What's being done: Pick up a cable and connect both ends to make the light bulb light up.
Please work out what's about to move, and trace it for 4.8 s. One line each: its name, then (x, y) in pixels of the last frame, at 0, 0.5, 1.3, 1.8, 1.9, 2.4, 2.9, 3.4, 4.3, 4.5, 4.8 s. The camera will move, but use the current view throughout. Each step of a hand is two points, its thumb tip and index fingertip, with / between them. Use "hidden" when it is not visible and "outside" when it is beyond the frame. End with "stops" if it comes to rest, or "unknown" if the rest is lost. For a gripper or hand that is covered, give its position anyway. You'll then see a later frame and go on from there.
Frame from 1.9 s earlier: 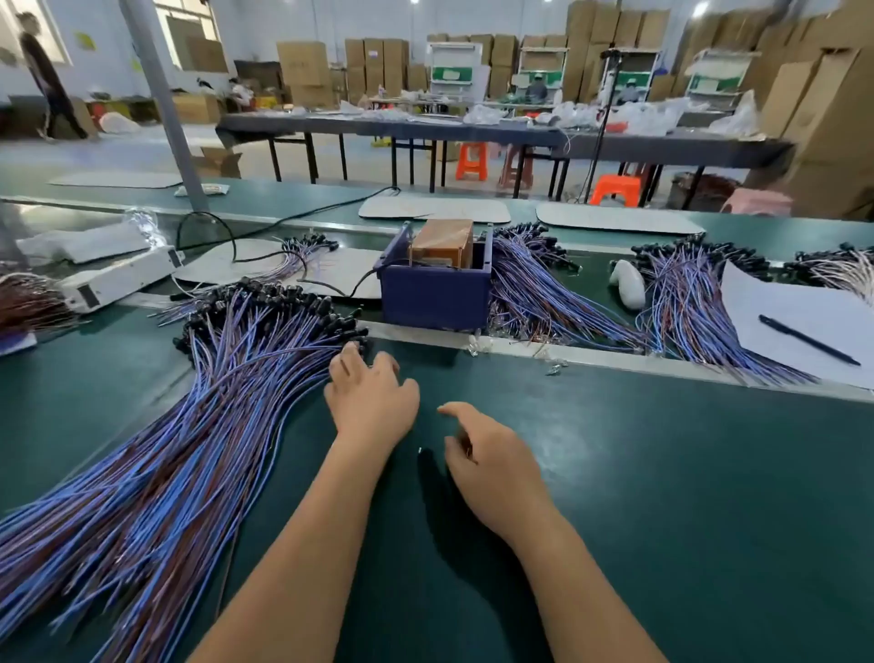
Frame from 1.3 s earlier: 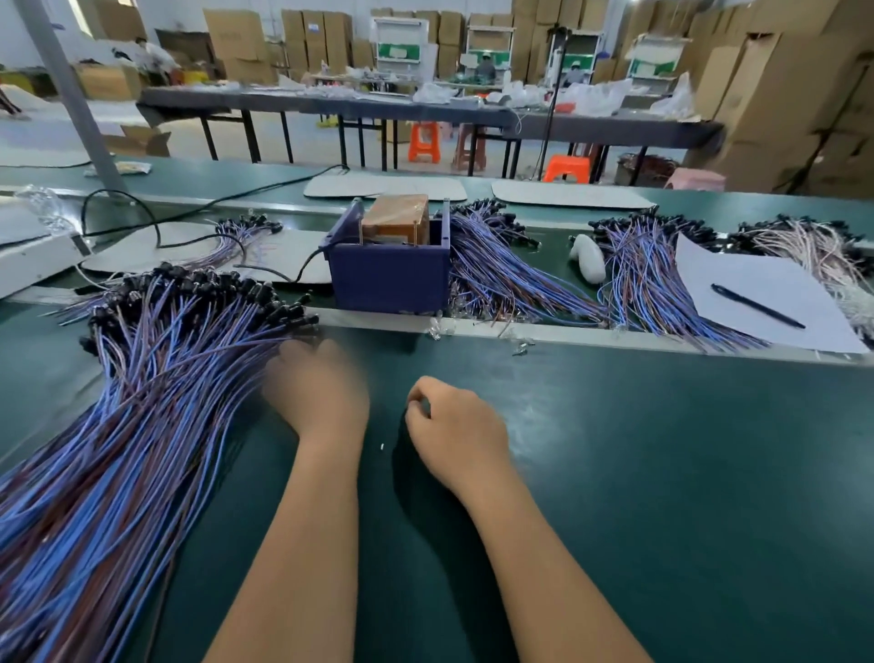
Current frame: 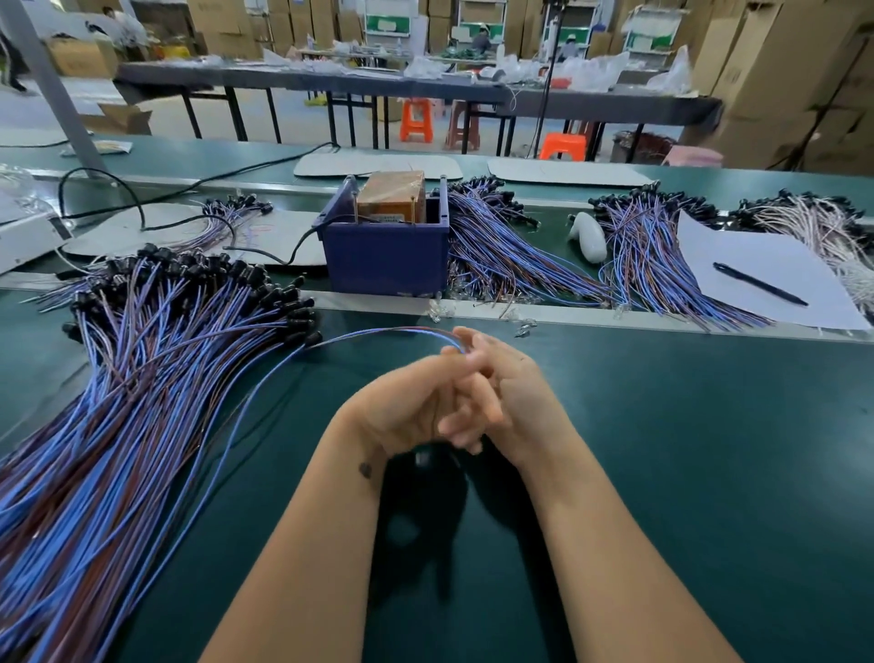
blue and brown cable with bulb: (437, 335) (467, 385) (433, 388) (402, 388) (395, 397) (375, 403) (371, 401) (367, 392) stops
left hand: (497, 357)/(508, 415) (399, 314)/(433, 334) (445, 338)/(446, 323) (386, 321)/(402, 317) (374, 319)/(388, 316) (356, 311)/(372, 305) (352, 324)/(371, 316) (341, 311)/(359, 305) (333, 306)/(348, 298) stops
right hand: (469, 335)/(446, 338) (451, 360)/(445, 351) (434, 356)/(437, 375) (412, 341)/(403, 336) (430, 342)/(421, 337) (445, 333)/(435, 323) (456, 350)/(442, 327) (456, 347)/(446, 325) (451, 345)/(440, 322) stops

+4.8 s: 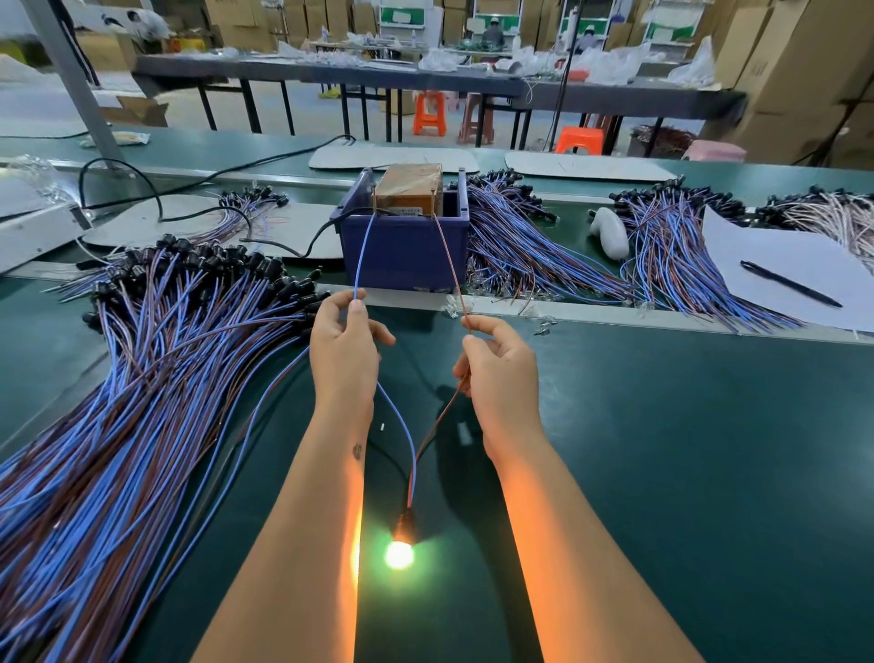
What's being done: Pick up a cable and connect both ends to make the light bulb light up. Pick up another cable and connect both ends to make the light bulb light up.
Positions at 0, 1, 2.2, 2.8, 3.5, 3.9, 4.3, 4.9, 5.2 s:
blue and brown cable with bulb: (381, 390) (425, 374) (760, 479) (770, 448) stops
blue and brown cable with bulb: hidden hidden hidden hidden (273, 442) (307, 439) (339, 424) (428, 320) (485, 329)
left hand: (350, 300)/(365, 291) (391, 300)/(406, 307) (657, 458)/(675, 463) (462, 352)/(476, 338) (353, 354)/(350, 323) (386, 321)/(394, 295) (485, 347)/(530, 322) (471, 408)/(512, 329) (408, 327)/(439, 326)
right hand: (470, 344)/(457, 320) (440, 349)/(419, 324) (693, 370)/(701, 388) (526, 364)/(505, 319) (443, 364)/(421, 352) (433, 342)/(425, 344) (452, 341)/(422, 321) (471, 334)/(474, 313) (479, 330)/(480, 321)

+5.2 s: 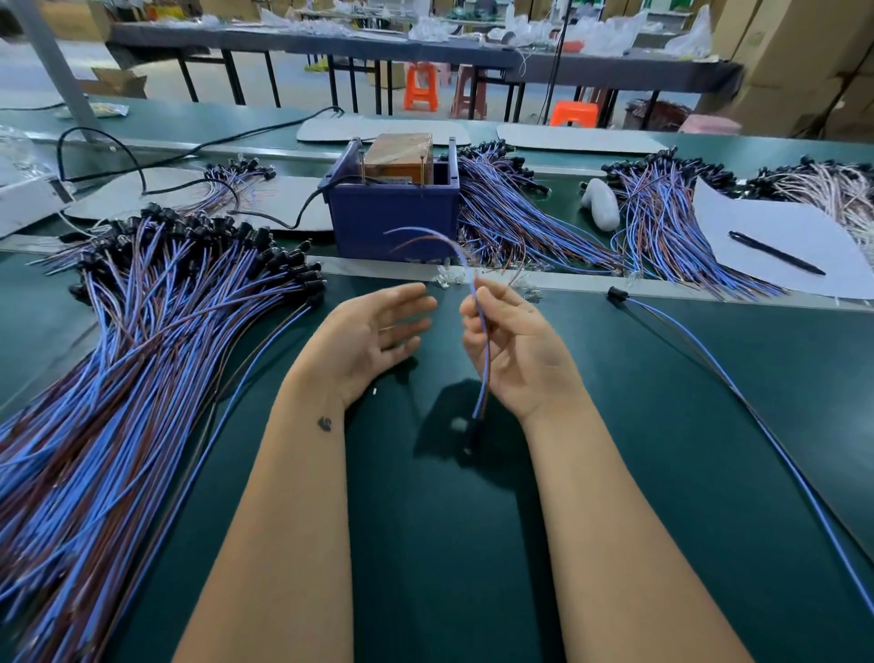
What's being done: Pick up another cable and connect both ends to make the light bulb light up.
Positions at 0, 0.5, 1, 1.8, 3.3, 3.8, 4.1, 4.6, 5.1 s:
blue and brown cable with bulb: (475, 294) (416, 352) (437, 370) (463, 395) (459, 386) stops
left hand: (399, 295)/(430, 293) (402, 283)/(427, 284) (438, 301)/(468, 310) (367, 288)/(395, 286) (348, 283)/(372, 268) (338, 285)/(364, 268) (338, 285)/(364, 269) (348, 286)/(371, 271) (349, 289)/(372, 273)
right hand: (469, 295)/(469, 285) (422, 329)/(401, 336) (437, 304)/(426, 317) (460, 299)/(441, 292) (457, 302)/(440, 296) (458, 301)/(439, 297) (459, 302)/(439, 297) (458, 299)/(441, 297) (459, 296)/(441, 288)

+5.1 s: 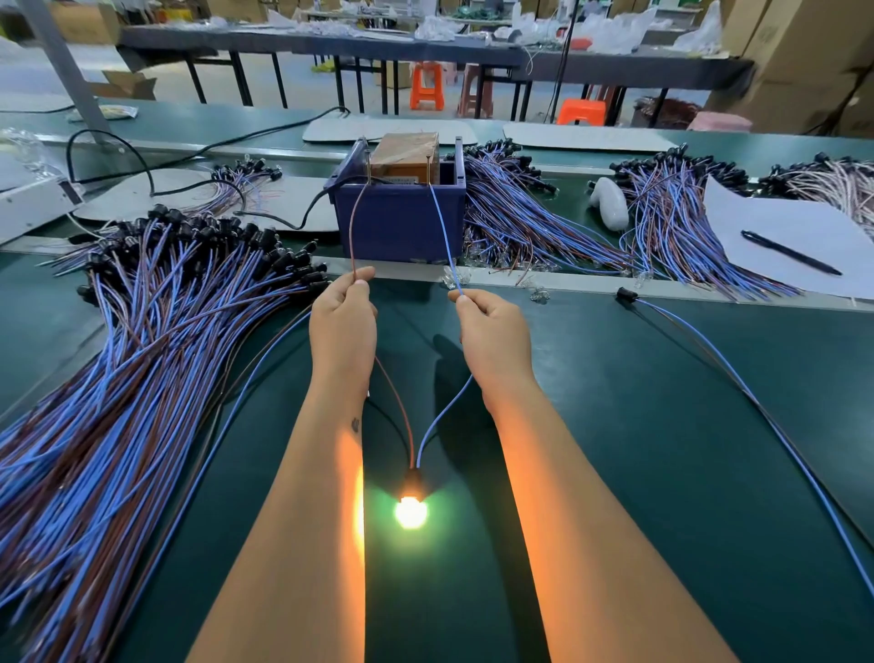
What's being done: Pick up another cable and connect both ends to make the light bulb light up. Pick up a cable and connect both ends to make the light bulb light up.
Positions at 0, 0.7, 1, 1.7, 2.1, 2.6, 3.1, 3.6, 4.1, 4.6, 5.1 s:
blue and brown cable with bulb: (468, 383) (467, 385) (441, 355) (409, 310) (428, 287) (524, 343) (612, 422) (626, 412) (764, 409) (742, 395) (742, 395)
left hand: (354, 290)/(378, 273) (362, 285)/(384, 269) (414, 286)/(439, 282) (382, 277)/(382, 285) (393, 275)/(382, 285) (499, 354)/(493, 350) (505, 364)/(507, 366) (493, 358)/(501, 362) (499, 355)/(504, 361) (469, 352)/(480, 355) (352, 301)/(361, 291)
right hand: (466, 297)/(447, 289) (463, 298)/(444, 289) (445, 306)/(428, 298) (402, 336)/(400, 286) (432, 317)/(431, 269) (553, 295)/(534, 301) (591, 337)/(605, 313) (535, 333)/(558, 321) (641, 357)/(649, 359) (478, 325)/(453, 312) (456, 322)/(438, 325)

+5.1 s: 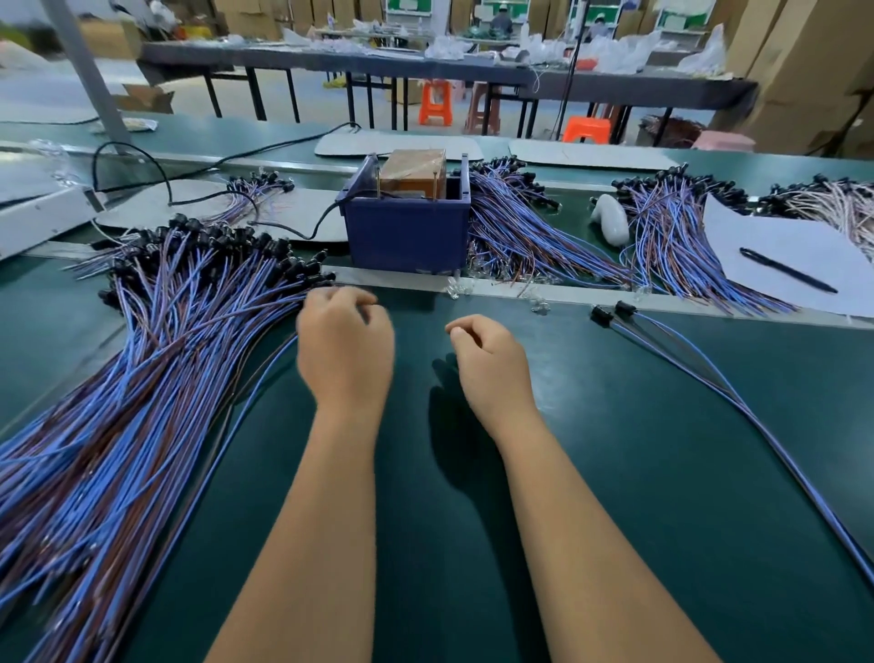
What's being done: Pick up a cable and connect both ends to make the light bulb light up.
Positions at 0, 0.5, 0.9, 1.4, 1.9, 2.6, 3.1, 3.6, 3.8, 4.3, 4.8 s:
blue and brown cable with bulb: (249, 403) (267, 382) (378, 358) (493, 305) (441, 352) (451, 354) (455, 356) (455, 362) (449, 367) (396, 354) (392, 353)
left hand: (360, 308)/(369, 298) (383, 305)/(392, 295) (478, 298)/(505, 337) (476, 311)/(492, 351) (433, 301)/(443, 288) (448, 310)/(455, 297) (458, 313)/(465, 299) (460, 319)/(469, 308) (448, 312)/(459, 298) (388, 295)/(402, 284) (384, 297)/(398, 285)
right hand: (459, 330)/(441, 332) (460, 330)/(440, 333) (519, 286)/(450, 318) (503, 308)/(492, 299) (441, 348)/(437, 344) (449, 321)/(447, 320) (466, 322)/(461, 316) (464, 319)/(466, 318) (475, 316)/(477, 317) (485, 311)/(478, 307) (488, 315)/(480, 304)

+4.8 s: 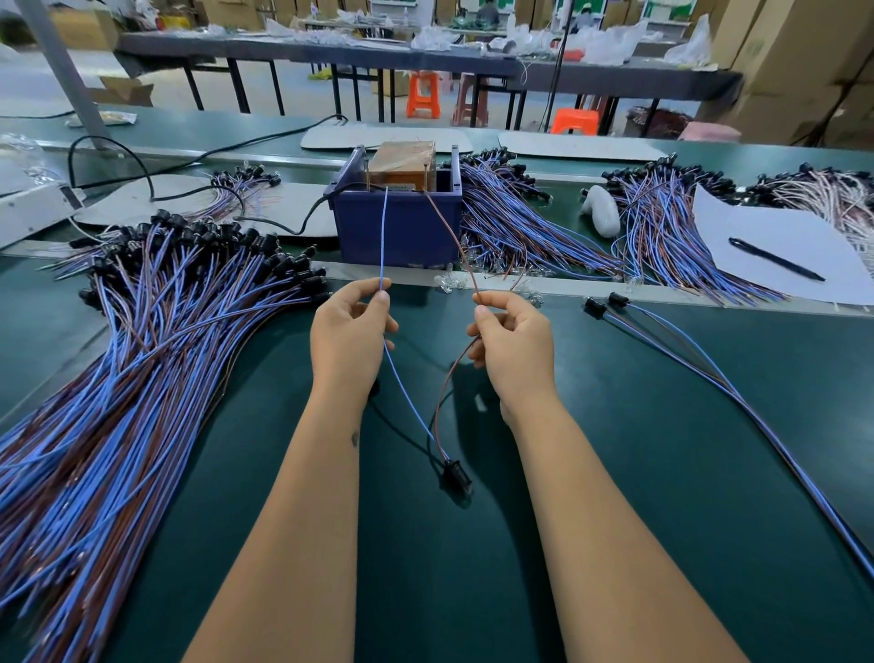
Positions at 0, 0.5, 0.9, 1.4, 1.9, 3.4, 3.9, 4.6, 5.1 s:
blue and brown cable with bulb: (386, 350) (382, 352) (381, 351) (401, 343) (422, 350) (673, 419) (742, 413) stops
left hand: (376, 292)/(390, 280) (366, 291)/(378, 276) (365, 289)/(375, 276) (395, 290)/(409, 283) (411, 291)/(419, 301) (587, 423)/(631, 434) (511, 350)/(533, 357) (355, 334)/(348, 320) (327, 323)/(330, 313)
right hand: (482, 309)/(474, 298) (481, 312)/(471, 298) (480, 312)/(470, 297) (469, 304)/(459, 287) (448, 315)/(429, 299) (664, 347)/(647, 343) (527, 334)/(525, 320) (436, 345)/(433, 335) (439, 338)/(438, 334)

